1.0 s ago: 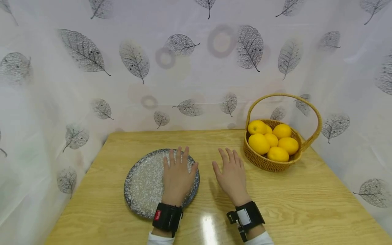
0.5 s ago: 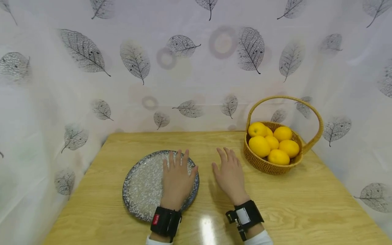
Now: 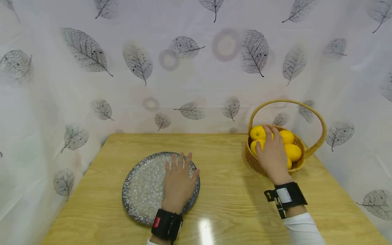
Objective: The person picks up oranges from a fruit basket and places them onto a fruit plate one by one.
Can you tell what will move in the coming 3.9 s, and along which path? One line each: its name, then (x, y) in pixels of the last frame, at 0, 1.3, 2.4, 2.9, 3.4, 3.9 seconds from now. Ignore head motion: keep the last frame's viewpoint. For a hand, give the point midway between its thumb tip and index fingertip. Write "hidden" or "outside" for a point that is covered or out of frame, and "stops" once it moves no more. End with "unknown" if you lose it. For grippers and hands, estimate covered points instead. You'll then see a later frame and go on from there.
speckled gray plate: (161, 189) (161, 189) (161, 188) (161, 189) (172, 187) (185, 185)
wicker basket with handle: (276, 152) (274, 152) (273, 153) (272, 156) (271, 158) (269, 159)
yellow-orange citrus fruit: (259, 148) (258, 147) (258, 149) (257, 152) (256, 156) (253, 158)
left hand: (194, 162) (189, 162) (122, 176) (123, 177) (136, 176) (149, 176)
right hand: (261, 134) (255, 143) (255, 146) (253, 149) (251, 153) (249, 156)

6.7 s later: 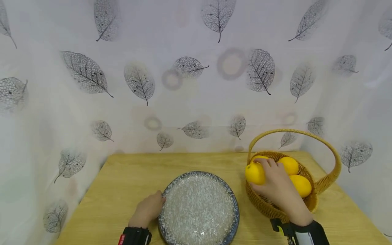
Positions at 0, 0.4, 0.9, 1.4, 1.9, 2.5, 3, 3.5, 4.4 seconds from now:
yellow-orange citrus fruit: (256, 174) (216, 167) (183, 176) (180, 180) (179, 183) stops
right hand: (252, 172) (213, 168) (180, 176) (177, 180) (177, 183) (178, 185) (177, 183) (180, 182) (208, 161)

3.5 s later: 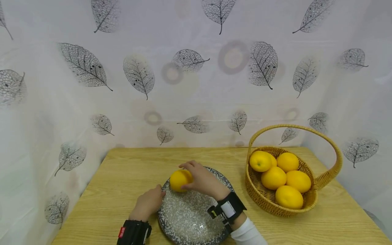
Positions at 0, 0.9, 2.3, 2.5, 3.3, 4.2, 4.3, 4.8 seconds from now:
yellow-orange citrus fruit: (260, 161) (260, 161) (257, 158) (257, 158) (257, 158) (256, 156) (256, 155) (252, 155)
right hand: (180, 178) (208, 157) (251, 155) (251, 155) (252, 156) (251, 154) (251, 153) (247, 153)

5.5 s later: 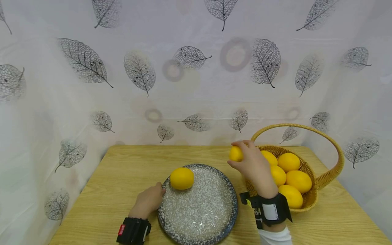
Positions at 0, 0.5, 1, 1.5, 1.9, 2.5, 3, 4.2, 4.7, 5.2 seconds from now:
yellow-orange citrus fruit: (237, 154) (221, 159) (210, 162) (201, 168) (199, 173) (202, 175) (201, 174) (203, 172) stops
right hand: (230, 153) (214, 158) (204, 162) (194, 170) (193, 174) (197, 176) (196, 175) (197, 173) (202, 167) (232, 153)

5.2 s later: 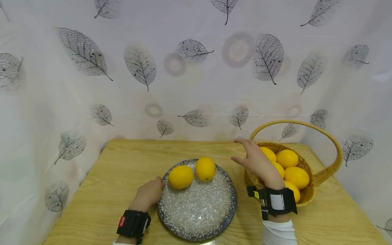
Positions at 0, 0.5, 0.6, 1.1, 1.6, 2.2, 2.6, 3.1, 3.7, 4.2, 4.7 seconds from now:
yellow-orange citrus fruit: (296, 177) (296, 177) (296, 177) (296, 177) (291, 177) (292, 177) (291, 177) (293, 172) (285, 160) (276, 155) (259, 152)
left hand: (162, 186) (162, 187) (162, 187) (162, 186) (162, 186) (167, 178) stops
right hand: (232, 149) (270, 151) (279, 153) (292, 164) (291, 168) (290, 168) (290, 169) (292, 163) (283, 152) (274, 147) (256, 146)

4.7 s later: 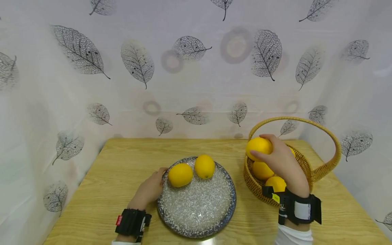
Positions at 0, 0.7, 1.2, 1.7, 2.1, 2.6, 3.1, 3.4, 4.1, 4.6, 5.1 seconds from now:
yellow-orange citrus fruit: (259, 149) (220, 157) (200, 168) (180, 185) (176, 191) (175, 196) stops
right hand: (256, 143) (215, 155) (195, 168) (176, 186) (171, 193) (170, 198) (173, 196) (173, 196) (171, 197) (172, 196) (183, 178)

